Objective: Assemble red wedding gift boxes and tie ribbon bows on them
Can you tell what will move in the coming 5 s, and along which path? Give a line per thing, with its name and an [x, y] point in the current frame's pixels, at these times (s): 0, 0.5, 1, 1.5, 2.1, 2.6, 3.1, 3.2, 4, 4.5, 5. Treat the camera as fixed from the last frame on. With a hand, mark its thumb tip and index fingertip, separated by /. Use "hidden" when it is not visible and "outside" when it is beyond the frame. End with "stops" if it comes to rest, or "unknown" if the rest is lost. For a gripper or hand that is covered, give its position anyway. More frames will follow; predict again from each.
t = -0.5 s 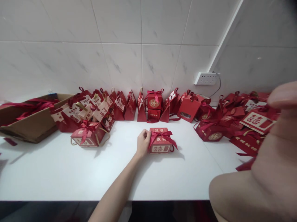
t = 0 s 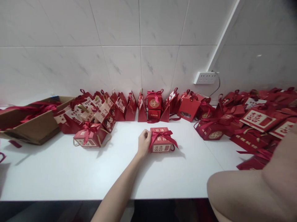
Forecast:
red gift box with cream double-happiness panel: [161, 141] [161, 141] [159, 140] [162, 139] [162, 138] [163, 139] [163, 138] [163, 138] [164, 134] stops
left hand: [151, 131]/[150, 137] [151, 131]/[150, 137] [151, 130]/[148, 137] [153, 129]/[150, 136] [152, 130]/[151, 137] [153, 131]/[152, 137] [157, 132]/[154, 135] [158, 133]/[154, 135] [166, 144]/[168, 144] [168, 146]/[170, 146] [167, 146]/[170, 146]

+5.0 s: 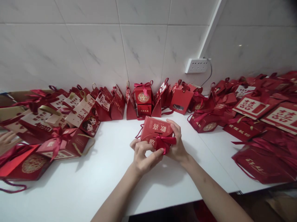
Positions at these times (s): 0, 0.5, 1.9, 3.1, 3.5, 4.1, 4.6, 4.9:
red gift box with round gold emblem: [205, 121] [205, 121] [205, 121] [205, 121] [205, 121] [200, 120] [149, 134] [150, 133]

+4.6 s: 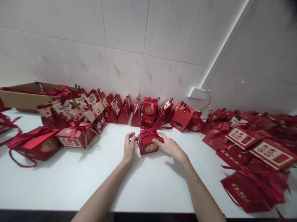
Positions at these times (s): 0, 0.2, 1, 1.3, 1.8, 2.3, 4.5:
red gift box with round gold emblem: [149, 141] [150, 141] [151, 141] [151, 141] [153, 141] [155, 137] [151, 146]
left hand: [134, 136]/[135, 135] [140, 136]/[140, 138] [150, 146]/[149, 154] [150, 146]/[151, 153] [151, 147]/[151, 152] [146, 141]/[144, 142] [153, 138]/[149, 134]
right hand: [153, 138]/[156, 135] [162, 132]/[164, 142] [157, 140]/[162, 146] [158, 141]/[161, 145] [154, 145]/[155, 157] [153, 142]/[157, 147] [158, 147]/[163, 150]

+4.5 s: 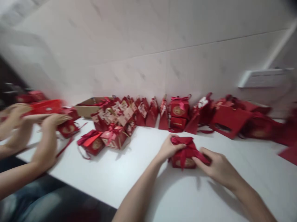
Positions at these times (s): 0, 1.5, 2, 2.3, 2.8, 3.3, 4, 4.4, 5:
red gift box with round gold emblem: [184, 153] [192, 158] [191, 157] [191, 158] [191, 158] [190, 158] [191, 157] [189, 155] [190, 153]
left hand: [186, 145]/[180, 138] [187, 142]/[186, 142] [184, 142]/[180, 145] [185, 142]/[180, 143] [185, 142]/[178, 148] [184, 141]/[179, 147] [182, 140]/[177, 145] [179, 138]/[178, 144] [178, 139]/[177, 145]
right hand: [194, 157]/[201, 162] [200, 145]/[207, 154] [201, 145]/[208, 153] [200, 144]/[208, 153] [200, 142]/[208, 153] [199, 142]/[208, 153] [201, 143]/[209, 153] stops

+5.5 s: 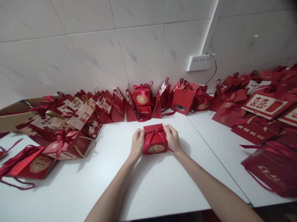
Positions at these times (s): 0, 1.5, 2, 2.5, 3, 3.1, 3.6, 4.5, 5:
red gift box with round gold emblem: [155, 139] [146, 139] [145, 144] [149, 141] [148, 139] [149, 140] [151, 145] stops
left hand: [145, 129]/[144, 136] [137, 130]/[136, 133] [134, 134]/[133, 141] [137, 134]/[136, 141] [140, 141]/[141, 142] [143, 146]/[145, 147] [154, 157]/[156, 161] [153, 158]/[154, 159] [150, 161]/[153, 161]
right hand: [164, 126]/[168, 134] [155, 150]/[152, 124] [152, 150]/[151, 130] [157, 151]/[156, 127] [156, 151]/[157, 127] [156, 151]/[158, 127] [159, 156]/[161, 130] stops

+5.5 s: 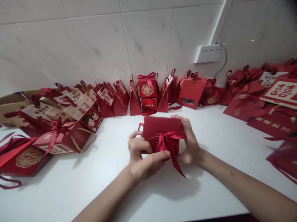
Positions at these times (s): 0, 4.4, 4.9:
dark red gift box with gold script: [285, 160] outside [272, 153]
left hand: [164, 152]/[167, 152] [164, 141]/[160, 142] [161, 137]/[160, 138]
right hand: [169, 151]/[177, 117] outside outside

